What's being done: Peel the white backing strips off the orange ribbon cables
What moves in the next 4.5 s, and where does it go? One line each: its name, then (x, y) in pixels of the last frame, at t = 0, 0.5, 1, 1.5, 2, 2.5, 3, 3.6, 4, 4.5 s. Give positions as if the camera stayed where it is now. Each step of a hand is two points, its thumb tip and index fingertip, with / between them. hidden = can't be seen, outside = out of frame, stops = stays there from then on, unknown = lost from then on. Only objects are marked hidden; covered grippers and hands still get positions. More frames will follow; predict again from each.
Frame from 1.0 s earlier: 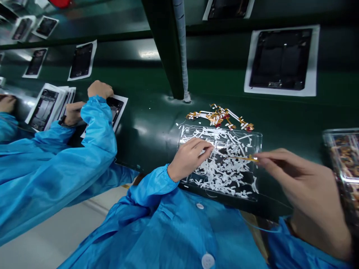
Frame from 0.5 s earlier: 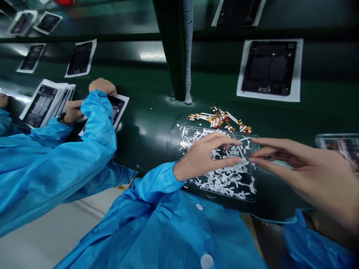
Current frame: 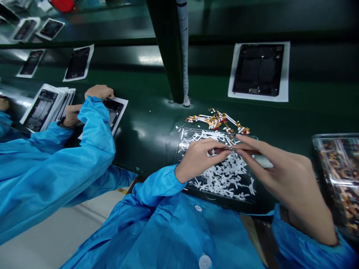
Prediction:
orange ribbon cable: (233, 149) (226, 146) (221, 148) (222, 147) (221, 149) (219, 147) (220, 143) (219, 143) (216, 142) (166, 127)
left hand: (232, 153)/(231, 149) (224, 148)/(225, 147) (221, 150)/(223, 150) (217, 147)/(220, 147) (216, 147)/(220, 147) (220, 147)/(218, 149) (218, 145)/(218, 146) (219, 144)/(219, 150) (217, 147)/(221, 150) (150, 125)/(157, 128)
right hand: (241, 155)/(235, 137) (232, 151)/(229, 144) (227, 148)/(229, 148) (227, 150)/(227, 144) (226, 149)/(224, 148) (227, 150)/(225, 150) (228, 152)/(226, 144) (226, 155)/(223, 148) (221, 150)/(219, 145) (221, 164)/(232, 171)

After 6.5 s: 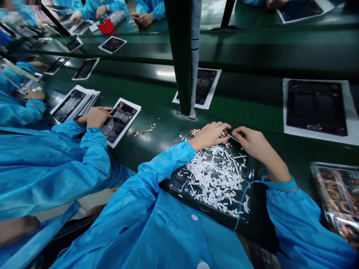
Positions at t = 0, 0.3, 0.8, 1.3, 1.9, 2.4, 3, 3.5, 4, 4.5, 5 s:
orange ribbon cable: (228, 134) (226, 136) (238, 131) (232, 137) (244, 144) (224, 164) (230, 165) (226, 171) (225, 168) (220, 166) (215, 170)
left hand: (228, 137)/(228, 130) (224, 136)/(225, 134) (237, 135)/(239, 129) (230, 139)/(233, 130) (248, 139)/(253, 132) (212, 157)/(215, 157) (224, 164)/(223, 146) (227, 173)/(224, 164) unknown
right hand: (231, 135)/(230, 136) (230, 136)/(227, 137) (241, 133)/(239, 133) (234, 140)/(235, 141) (252, 142)/(250, 141) (241, 165)/(236, 165) (235, 169)/(234, 169) (228, 176)/(222, 169) (227, 174)/(223, 170) (220, 174)/(219, 169) (217, 177)/(214, 171)

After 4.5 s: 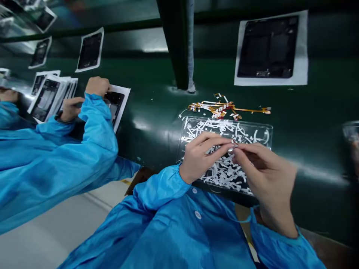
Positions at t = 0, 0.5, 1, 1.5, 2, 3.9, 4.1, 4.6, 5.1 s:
orange ribbon cable: (233, 146) (227, 151) (231, 151) (221, 146) (221, 149) (243, 158) (235, 151) (230, 151) (223, 148)
left hand: (233, 148)/(233, 143) (225, 150)/(227, 149) (228, 150)/(229, 148) (216, 143)/(218, 139) (218, 147)/(220, 146) (238, 159)/(237, 153) (230, 153)/(232, 151) (228, 152)/(229, 151) (228, 152)/(222, 154)
right hand: (234, 154)/(232, 148) (231, 158)/(226, 152) (232, 157)/(229, 153) (225, 153)/(225, 151) (222, 154)/(220, 148) unknown

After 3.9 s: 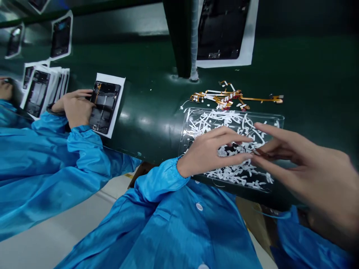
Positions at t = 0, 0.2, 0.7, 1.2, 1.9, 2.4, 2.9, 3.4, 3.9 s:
orange ribbon cable: (254, 151) (244, 145) (236, 146) (226, 141) (220, 132) (217, 131) (216, 127) (222, 131) (222, 131)
left hand: (247, 153)/(246, 146) (238, 146)/(240, 144) (236, 144)/(236, 144) (235, 145)/(228, 147) (226, 133)/(223, 136) (225, 134)/(222, 137) (227, 128)/(219, 138) (226, 132)/(226, 133) (227, 134)/(231, 139)

